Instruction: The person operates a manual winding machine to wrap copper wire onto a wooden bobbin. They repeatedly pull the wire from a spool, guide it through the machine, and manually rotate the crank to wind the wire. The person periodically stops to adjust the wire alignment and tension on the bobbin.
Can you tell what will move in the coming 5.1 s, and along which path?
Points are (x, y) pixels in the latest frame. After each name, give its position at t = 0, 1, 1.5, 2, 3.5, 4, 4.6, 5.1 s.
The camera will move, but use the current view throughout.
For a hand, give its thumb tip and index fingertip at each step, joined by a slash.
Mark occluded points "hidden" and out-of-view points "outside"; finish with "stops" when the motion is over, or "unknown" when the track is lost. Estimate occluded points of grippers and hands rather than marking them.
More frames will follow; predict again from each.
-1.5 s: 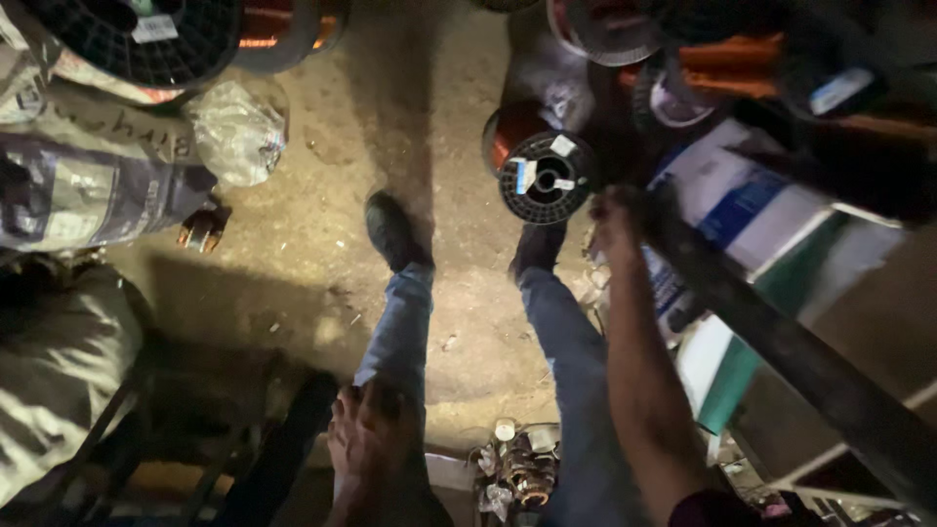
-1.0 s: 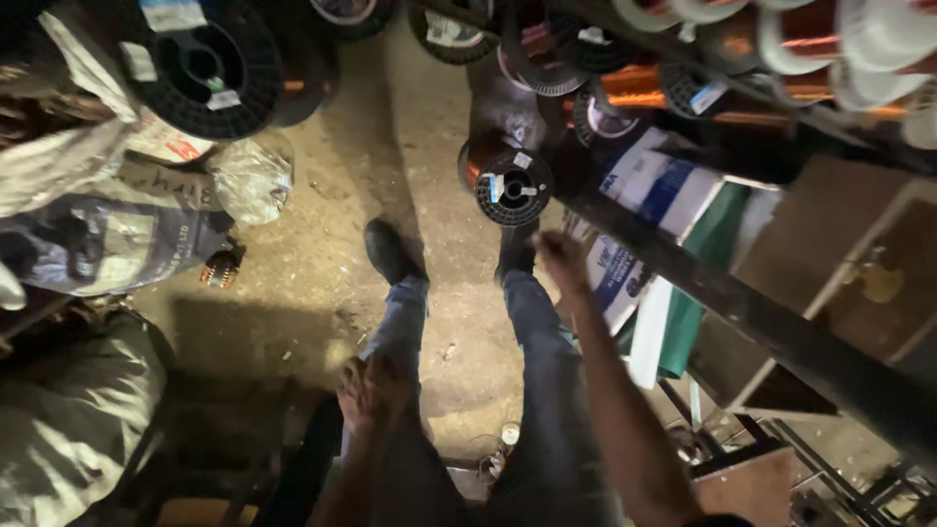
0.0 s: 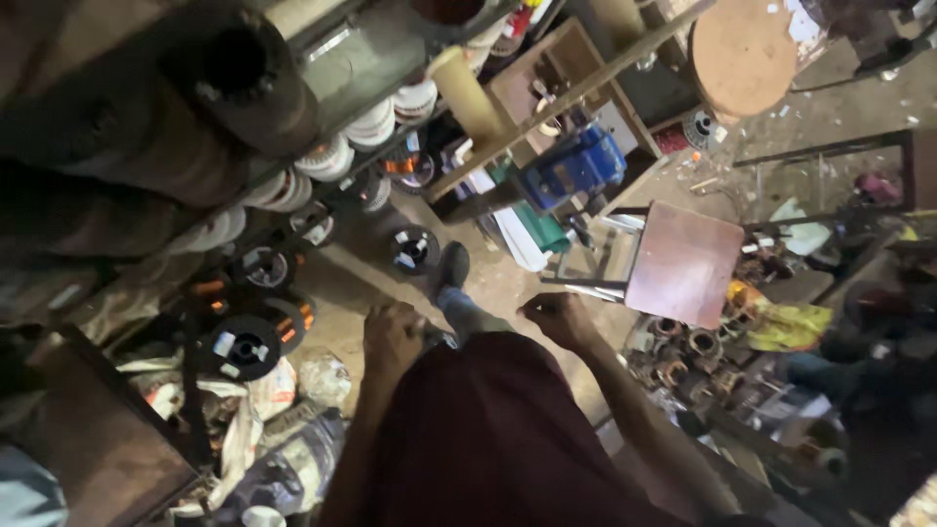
wooden winding arm with two cream bobbins: (564, 105) (564, 105) (564, 105) (564, 105) (564, 105) (564, 105) (613, 95) (612, 112)
left hand: (420, 324)/(417, 317) (428, 146)/(433, 129) (446, 160)/(454, 151) (435, 212)/(436, 226) (404, 254)/(426, 238) (438, 218)/(440, 227) (542, 142)/(553, 125) (493, 134)/(492, 119)
right hand: (523, 312)/(526, 308) (479, 248)/(486, 253) (470, 227)/(472, 208) (451, 252)/(491, 229) (441, 219)/(450, 203) (432, 256)/(436, 240) (602, 151)/(590, 140) outside

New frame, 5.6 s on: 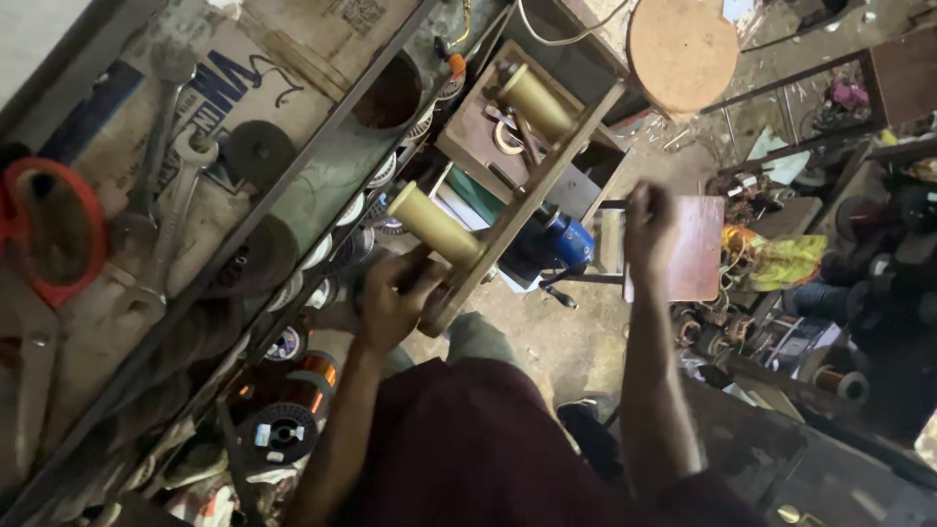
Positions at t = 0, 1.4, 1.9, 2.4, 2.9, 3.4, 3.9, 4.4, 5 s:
wooden winding arm with two cream bobbins: (530, 198) (547, 189) (548, 185) (543, 204) (534, 187) (535, 192) (539, 210) (542, 188) (542, 194)
dark metal crank handle: (608, 209) (607, 280) (620, 221) (562, 289) (627, 260) (584, 256) (615, 280) (582, 258) (635, 235)
left hand: (438, 268)/(438, 248) (382, 317)/(380, 331) (376, 323)/(375, 336) (369, 331)/(370, 342) (383, 315)/(377, 312) (377, 321)/(378, 331) (381, 321)/(376, 315) (374, 327)/(375, 340) (380, 316)/(375, 335)
right hand: (638, 187)/(637, 182) (640, 256)/(643, 253) (644, 179)/(633, 210) (574, 277)/(566, 288) (711, 236)/(687, 227) (576, 246)/(583, 238) (691, 260)/(666, 258) (583, 245)/(592, 237) (702, 210)/(678, 209)

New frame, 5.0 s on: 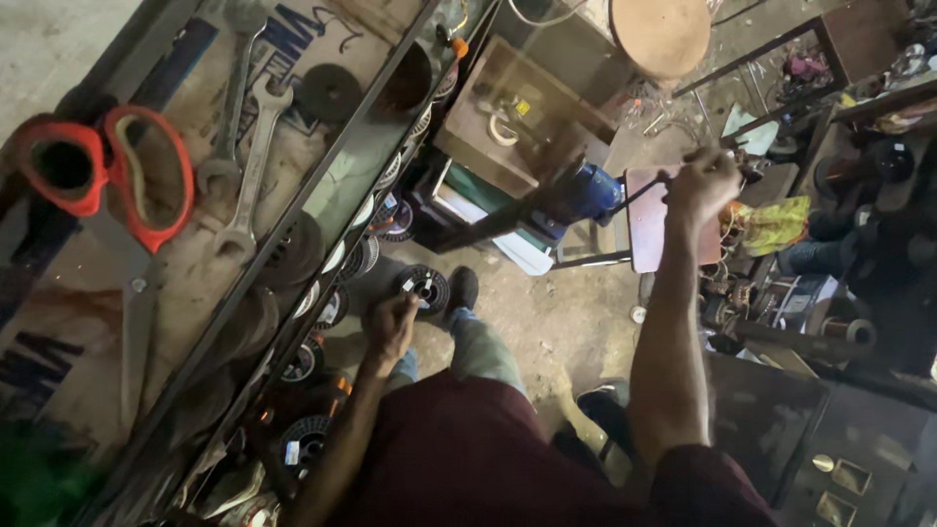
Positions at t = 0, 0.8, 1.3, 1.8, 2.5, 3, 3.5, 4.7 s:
wooden winding arm with two cream bobbins: (549, 168) (550, 150) (550, 155) (545, 157) (542, 154) (548, 153) (551, 141) (556, 151)
dark metal crank handle: (651, 186) (653, 203) (587, 247) (643, 178) (656, 193) (587, 251) (625, 180) (595, 252)
left hand: (414, 296)/(409, 318) (413, 292)/(409, 311) (410, 300)/(406, 323) (413, 288)/(403, 309) (422, 281)/(421, 288) (418, 284)/(419, 292) (413, 286)/(410, 298) (420, 276)/(426, 273)
right hand: (713, 151)/(690, 154) (731, 162)/(703, 179) (602, 242)/(590, 251) (690, 141)/(675, 165) (721, 150)/(695, 169) (609, 245)/(593, 254) (645, 156)/(635, 180) (629, 242)/(612, 250)

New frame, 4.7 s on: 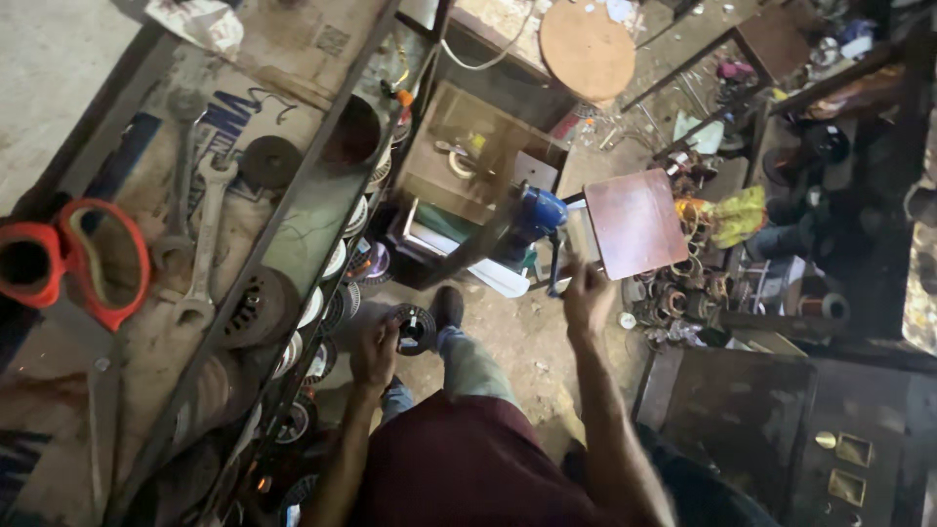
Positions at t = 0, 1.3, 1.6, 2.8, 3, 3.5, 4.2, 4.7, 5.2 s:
dark metal crank handle: (555, 271) (571, 205) (551, 272) (594, 199) (567, 201) (588, 243) (542, 262) (588, 223) (566, 221)
left hand: (394, 320)/(400, 315) (389, 333)/(387, 353) (392, 329)/(391, 326) (396, 326)/(395, 335) (393, 330)/(390, 349) (399, 322)/(398, 330) (397, 317)/(398, 329) (399, 316)/(400, 316) (399, 306)/(404, 316)
right hand: (584, 257)/(571, 267) (582, 190)/(575, 208) (576, 256)/(564, 268) (633, 160)/(614, 178) (562, 212)/(568, 212) (635, 234)/(613, 249) (533, 280)/(531, 279) (613, 208)/(604, 197) (558, 217)/(566, 204)

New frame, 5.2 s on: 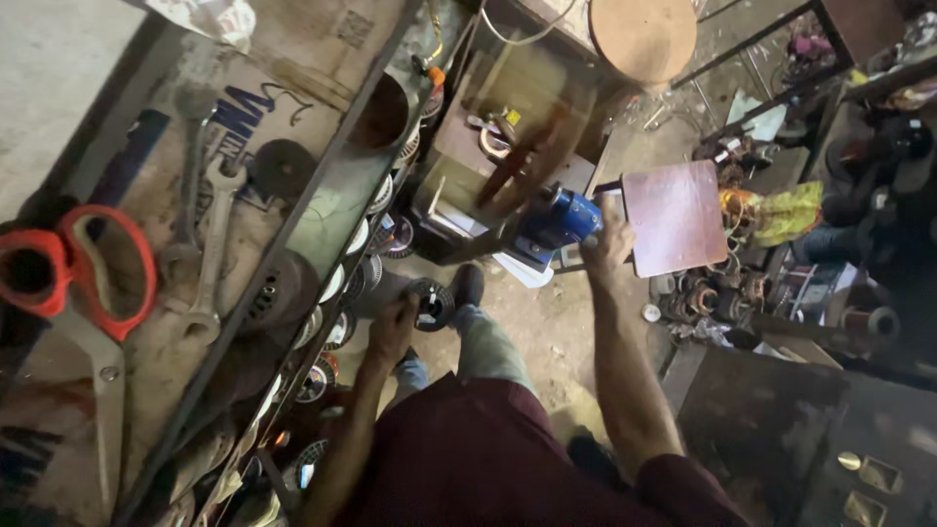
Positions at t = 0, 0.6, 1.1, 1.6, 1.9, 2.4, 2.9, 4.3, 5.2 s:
dark metal crank handle: (597, 222) (559, 269) hidden hidden hidden hidden hidden hidden (596, 224)
left hand: (415, 298)/(420, 306) (434, 273)/(435, 263) (384, 235)/(385, 226) (384, 121)/(377, 106) (388, 118)/(390, 109) (382, 116)/(375, 118) (499, 108)/(497, 101) (596, 133)/(589, 130) (535, 156)/(535, 121)
right hand: (590, 218)/(600, 204) (541, 278)/(553, 265) (583, 243)/(574, 162) (513, 236)/(549, 165) (515, 234)/(558, 160) (520, 230)/(555, 156) (569, 138)/(567, 108) (586, 141)/(590, 119) (590, 107)/(594, 100)

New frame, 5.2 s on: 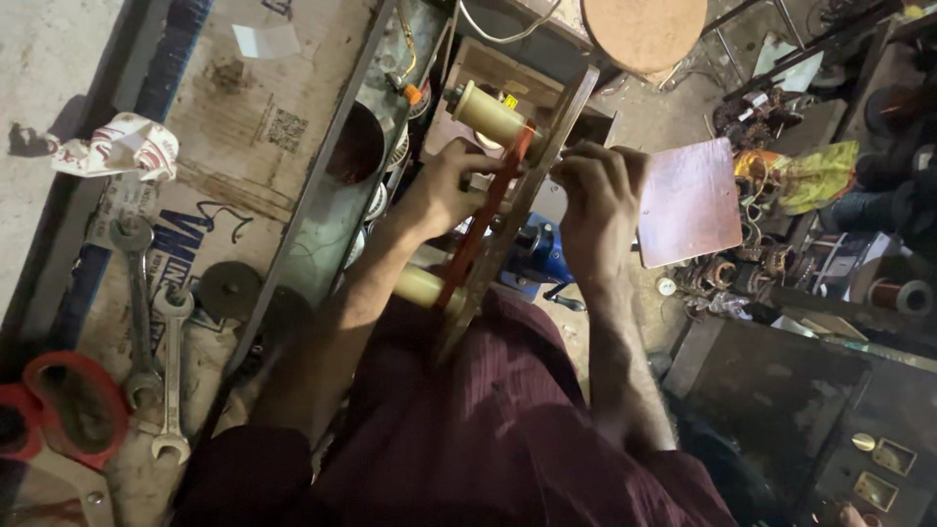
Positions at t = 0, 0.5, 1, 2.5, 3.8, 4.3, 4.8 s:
left hand: (508, 205)/(507, 166) (484, 186)/(480, 176) (509, 192)/(497, 157) (506, 199)/(500, 182) (492, 175)/(505, 163) (510, 181)/(514, 170) (508, 186)/(504, 176)
right hand: (557, 169)/(560, 166) (522, 182)/(525, 172) (525, 186)/(520, 170) (520, 177)/(518, 163) (523, 200)/(539, 203) (519, 202)/(533, 187) (507, 210)/(519, 189)

